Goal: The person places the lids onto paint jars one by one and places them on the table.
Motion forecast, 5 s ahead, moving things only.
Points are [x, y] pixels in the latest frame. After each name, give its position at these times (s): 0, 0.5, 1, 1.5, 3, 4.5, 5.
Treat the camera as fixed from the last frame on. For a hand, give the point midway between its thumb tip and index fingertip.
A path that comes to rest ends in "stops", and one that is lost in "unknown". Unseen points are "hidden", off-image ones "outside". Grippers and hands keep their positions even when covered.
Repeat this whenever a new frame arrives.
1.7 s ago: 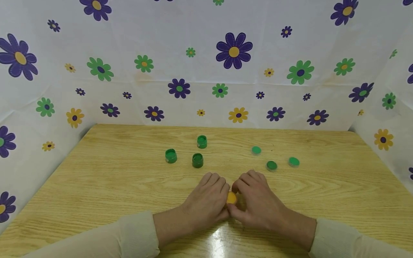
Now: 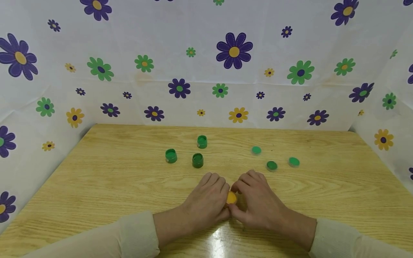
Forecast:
yellow paint jar: [230, 203] [230, 203] [230, 203] [231, 203] [231, 204] [228, 200] [230, 191]
yellow jar lid: [232, 197] [232, 197] [231, 197] [231, 198] [231, 198] [230, 194] [232, 186]
left hand: [220, 196] [220, 197] [219, 197] [221, 196] [221, 196] [211, 198] [195, 179]
right hand: [223, 196] [224, 196] [225, 197] [223, 195] [223, 195] [222, 193] [224, 186]

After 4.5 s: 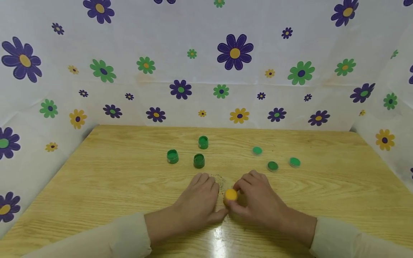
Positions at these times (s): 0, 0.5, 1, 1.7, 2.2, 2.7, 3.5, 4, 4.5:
yellow paint jar: [229, 201] [231, 192] [233, 180] [232, 166] stops
yellow jar lid: [231, 194] [233, 187] [234, 174] [234, 161] [233, 158] stops
dark green paint jar: [199, 161] [199, 161] [199, 161] [199, 160] [199, 161] [197, 169] [194, 174] [193, 177] [201, 191]
dark green jar lid: [273, 166] [273, 166] [273, 166] [273, 166] [273, 166] [273, 166] [273, 166] [269, 172] [260, 192]
left hand: [212, 198] [196, 179] [190, 166] [192, 162] [192, 163] [190, 169] [186, 175] [186, 177] [194, 189]
right hand: [223, 194] [225, 187] [226, 175] [225, 163] [231, 160] [254, 160] [262, 165] [258, 172] [248, 190]

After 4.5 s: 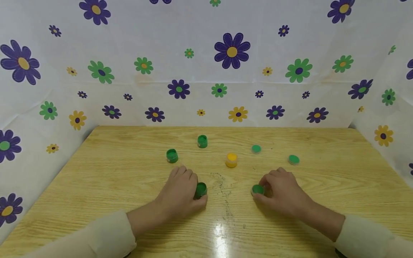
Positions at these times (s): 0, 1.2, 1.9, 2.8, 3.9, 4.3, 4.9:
dark green paint jar: [200, 190] [224, 196] [226, 198] stops
dark green jar lid: [258, 190] [233, 189] [229, 191] [227, 194] stops
left hand: [193, 188] [217, 194] stops
right hand: [247, 188] [226, 187] [223, 189] [221, 191] stops

